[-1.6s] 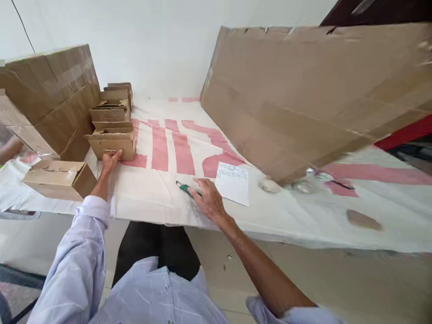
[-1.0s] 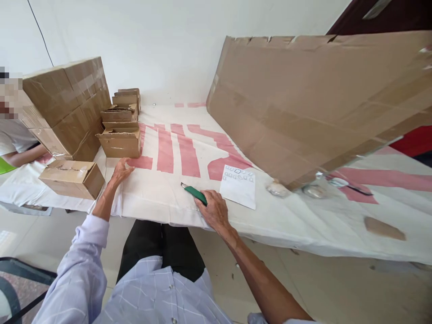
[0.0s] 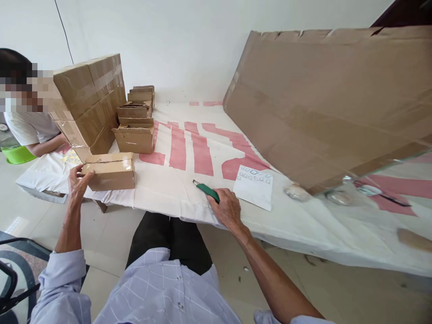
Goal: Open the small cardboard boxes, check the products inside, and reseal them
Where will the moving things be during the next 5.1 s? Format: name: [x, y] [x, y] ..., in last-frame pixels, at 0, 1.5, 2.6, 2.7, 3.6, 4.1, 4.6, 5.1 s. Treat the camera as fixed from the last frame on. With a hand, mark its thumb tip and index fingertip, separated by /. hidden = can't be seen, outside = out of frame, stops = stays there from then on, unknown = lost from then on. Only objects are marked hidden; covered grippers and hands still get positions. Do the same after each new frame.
small cardboard box: [109, 171] [161, 187] stops
green utility knife: [207, 191] [202, 186] [202, 186] [208, 187] [194, 174] [229, 165] [205, 189] [213, 189]
left hand: [92, 171]/[84, 166] [147, 198]/[144, 180] [148, 193]/[147, 179] [148, 192]/[146, 178] [149, 195]/[148, 178] stops
right hand: [209, 196]/[210, 192] [183, 182]/[187, 177] [203, 180]/[203, 176] [206, 188]/[207, 184] [191, 175]/[194, 178] [219, 167]/[227, 170] [199, 177]/[197, 181] [184, 178]/[194, 185]

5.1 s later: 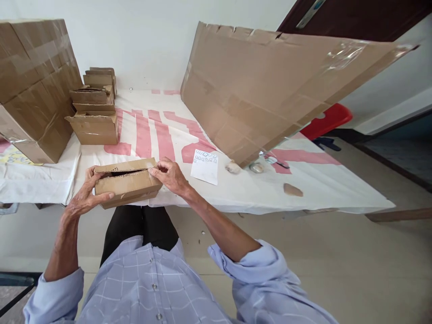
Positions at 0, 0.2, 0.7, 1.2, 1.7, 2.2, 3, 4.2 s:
left hand: [115, 193]/[113, 176] [116, 192]/[111, 165] [115, 190]/[109, 167] [115, 187]/[108, 165] [115, 186]/[110, 163] [115, 185]/[108, 159] [116, 188]/[110, 160] [120, 188]/[115, 174]
right hand: [147, 170]/[158, 176] [143, 171]/[142, 170] [156, 160]/[157, 146] [148, 152]/[154, 159] [144, 149]/[157, 152] [154, 168]/[152, 170] [153, 167]/[151, 173] [156, 174]/[152, 181]

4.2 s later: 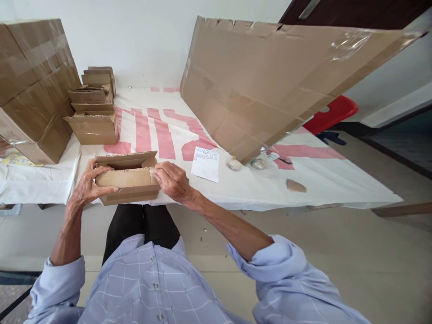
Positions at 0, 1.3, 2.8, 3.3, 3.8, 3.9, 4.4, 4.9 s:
crumpled ball of tape: [234, 164] [234, 164] [240, 155] [237, 154] [233, 156] stops
left hand: [120, 187]/[115, 173] [119, 185]/[114, 173] [111, 179]/[107, 165] stops
right hand: [156, 172]/[152, 180] [153, 173]/[152, 179] [239, 156]/[240, 157] [234, 156]/[238, 157] [235, 153]/[232, 154] [234, 153]/[231, 155] [231, 151]/[226, 152] [226, 151]/[228, 149]

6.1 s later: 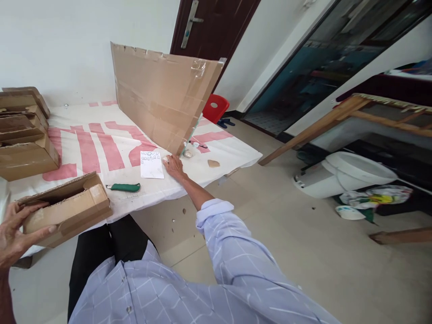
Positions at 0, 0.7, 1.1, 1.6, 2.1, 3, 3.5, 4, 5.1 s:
small cardboard box: [66, 211] [78, 213] [76, 215] [79, 212] [92, 203] [92, 197] [93, 199] [78, 205] [59, 207]
crumpled ball of tape: [165, 159] [169, 165] [171, 168] stops
left hand: [52, 219]/[49, 204] [58, 238]/[43, 204] [63, 241]/[44, 206] [69, 241]/[41, 206] [90, 241]/[60, 211] [92, 232]/[55, 210] [93, 234]/[60, 208] [61, 239]/[41, 207] [27, 238]/[31, 211]
right hand: [166, 161]/[166, 158] [163, 163]/[166, 158] [91, 206]/[88, 193] [89, 193]/[98, 195] [102, 180]/[113, 183] [112, 169]/[122, 175] [108, 174]/[117, 179] [106, 178]/[106, 177] [96, 192]/[88, 187]

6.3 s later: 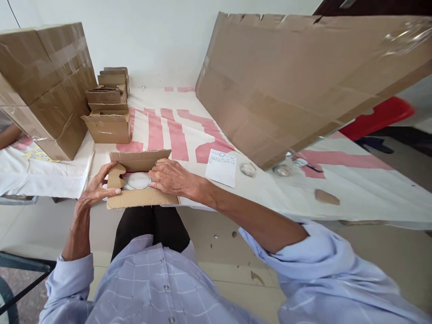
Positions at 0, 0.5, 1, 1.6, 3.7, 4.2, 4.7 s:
small cardboard box: [140, 180] [143, 180] [144, 182] [146, 177] [149, 161] stops
pack of wet wipes: [138, 180] [139, 181] [138, 181] [148, 156] [142, 118] [141, 125] [144, 106]
left hand: [120, 190]/[117, 163] [121, 194]/[117, 164] [124, 199]/[116, 164] [127, 187]/[115, 157] [124, 103]/[131, 114] unknown
right hand: [147, 185]/[150, 185] [152, 185]/[145, 181] [147, 186]/[141, 178] [157, 152]/[153, 139] [157, 98]/[154, 110] [158, 111]/[151, 118] unknown

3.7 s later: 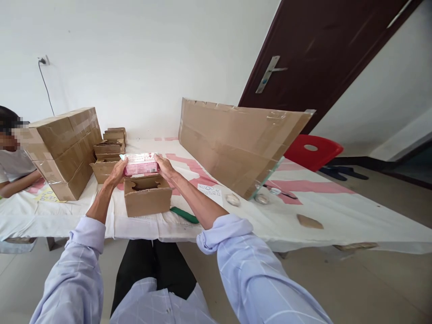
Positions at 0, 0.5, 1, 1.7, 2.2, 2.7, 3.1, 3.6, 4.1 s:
small cardboard box: [148, 195] [148, 195] [148, 195] [150, 197] [150, 198] [129, 202] [115, 195] [115, 192] [113, 186]
green utility knife: [184, 214] [184, 214] [184, 214] [184, 214] [184, 214] [184, 214] [184, 214] [176, 209] [183, 205]
pack of wet wipes: [141, 164] [141, 168] [142, 156] [108, 174] [119, 183] [117, 178] stops

